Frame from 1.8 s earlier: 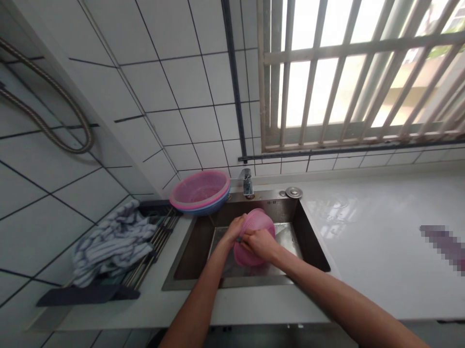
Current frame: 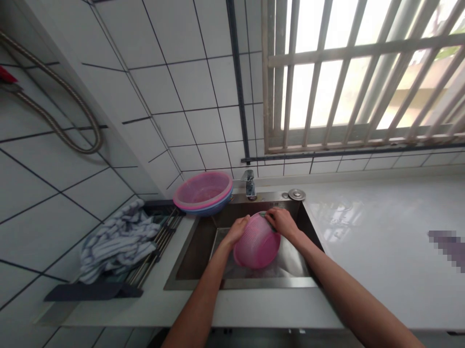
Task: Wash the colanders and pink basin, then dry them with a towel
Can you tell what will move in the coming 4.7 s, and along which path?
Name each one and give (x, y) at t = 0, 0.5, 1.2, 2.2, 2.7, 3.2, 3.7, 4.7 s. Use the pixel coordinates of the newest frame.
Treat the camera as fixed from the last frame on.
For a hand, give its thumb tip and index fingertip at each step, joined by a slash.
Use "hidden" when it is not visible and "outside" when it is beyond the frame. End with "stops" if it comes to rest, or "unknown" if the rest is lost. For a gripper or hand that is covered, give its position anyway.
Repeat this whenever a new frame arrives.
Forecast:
pink plastic basin: (256, 242) (256, 236) (251, 240) (257, 238) (258, 234) (265, 234) (253, 242) (254, 238)
small green scrubbing cloth: (263, 214) (248, 228) (250, 223) (260, 212) (244, 233) (267, 209) (248, 228) (249, 223)
right hand: (265, 216)/(264, 217) (253, 227)/(252, 228) (254, 228)/(252, 229) (263, 214)/(262, 214) (249, 233)/(249, 234) (269, 211)/(268, 211) (254, 229)/(252, 229) (252, 230)/(251, 229)

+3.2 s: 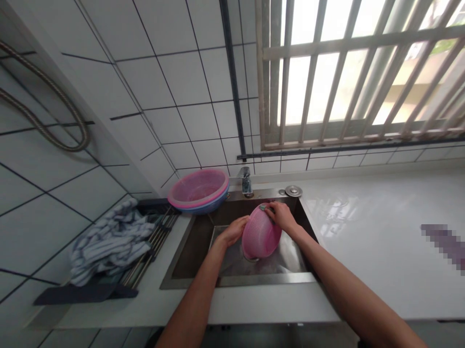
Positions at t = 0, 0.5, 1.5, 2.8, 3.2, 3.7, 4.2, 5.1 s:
pink plastic basin: (262, 232) (250, 240) (250, 236) (253, 241) (253, 239) (254, 235) (260, 232) (253, 241)
small green scrubbing cloth: (264, 207) (244, 226) (246, 221) (254, 213) (243, 226) (244, 227) (264, 208) (254, 214)
left hand: (252, 219)/(255, 220) (249, 214)/(251, 222) (247, 211)/(248, 216) (249, 214)/(252, 220) stops
right hand: (265, 209)/(265, 209) (250, 227)/(249, 227) (248, 228)/(247, 227) (256, 217)/(255, 217) (249, 227)/(250, 228) (248, 231)/(246, 231) (266, 209)/(266, 208) (256, 217)/(256, 218)

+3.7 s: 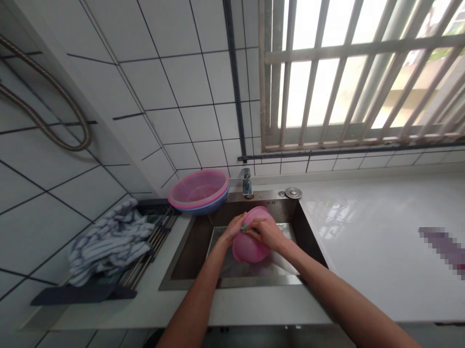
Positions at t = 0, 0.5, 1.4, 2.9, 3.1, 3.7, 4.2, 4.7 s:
pink plastic basin: (254, 236) (260, 233) (253, 242) (247, 245) (251, 245) (252, 237) (258, 234) (247, 245)
small green scrubbing cloth: (244, 228) (264, 209) (254, 215) (239, 237) (250, 219) (244, 228) (265, 208) (239, 238)
right hand: (248, 233)/(247, 232) (266, 210)/(266, 210) (257, 218)/(256, 219) (244, 238)/(244, 240) (255, 222)/(253, 223) (249, 229)/(248, 229) (267, 212)/(266, 211) (244, 237)/(243, 239)

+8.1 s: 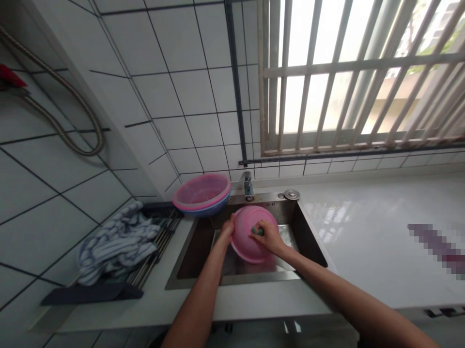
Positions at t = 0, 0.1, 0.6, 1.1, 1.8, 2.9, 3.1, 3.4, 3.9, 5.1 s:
pink plastic basin: (254, 234) (253, 235) (237, 240) (201, 168) (200, 193) stops
small green scrubbing cloth: (258, 231) (265, 224) (275, 223) (275, 225) hidden (257, 234) (256, 239) (192, 261) (152, 298) (152, 298)
white and grey striped towel: (117, 245) (117, 245) (117, 245) (117, 245) (117, 245) (117, 245) (117, 245) (117, 245) (121, 234) hidden
left hand: (235, 213)/(239, 221) (236, 212)/(240, 219) (242, 220)/(234, 226) (197, 172)/(189, 178) (226, 208)/(228, 211) (231, 217)/(233, 220) (210, 215)/(213, 212) (146, 221)/(129, 213) (109, 217)/(106, 215) (180, 192)/(177, 194)
right hand: (250, 233)/(256, 232) (259, 223)/(267, 226) (278, 217)/(277, 216) (273, 219)/(270, 212) (260, 204)/(263, 216) (259, 244)/(254, 236) (257, 245)/(252, 241) (186, 268)/(186, 256) (206, 239)/(203, 243) unknown

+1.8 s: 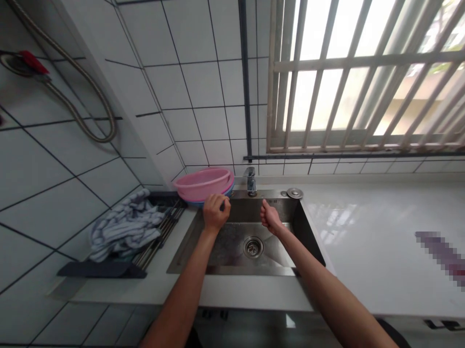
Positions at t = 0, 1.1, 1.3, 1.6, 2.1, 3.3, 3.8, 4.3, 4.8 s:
pink plastic basin: (203, 183) (203, 183) (203, 183) (203, 183) (203, 183) (204, 183) (210, 179) (262, 224) (272, 219)
small green scrubbing cloth: hidden (256, 228) (255, 233) (192, 248) (153, 278) stops
white and grey striped towel: (125, 226) (125, 226) (125, 226) (125, 226) (126, 216) hidden hidden (276, 234) (272, 235)
left hand: (227, 200)/(230, 203) (232, 210)/(234, 212) (212, 206)/(215, 203) (151, 207)/(136, 198) (117, 200)/(115, 198) (184, 182)/(182, 183) (178, 190)/(175, 188) (239, 215)/(236, 217) (245, 213)/(241, 216)
right hand: (262, 199)/(264, 211) (258, 238)/(254, 230) (256, 239)/(251, 235) (186, 254)/(187, 243) (206, 228)/(204, 232) unknown

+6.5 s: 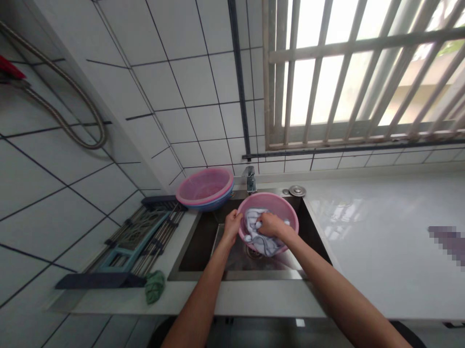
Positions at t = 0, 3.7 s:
pink plastic basin: (267, 222) (196, 191)
white and grey striped towel: (263, 233) (298, 213)
left hand: (243, 214)/(239, 218) (235, 182)/(261, 182)

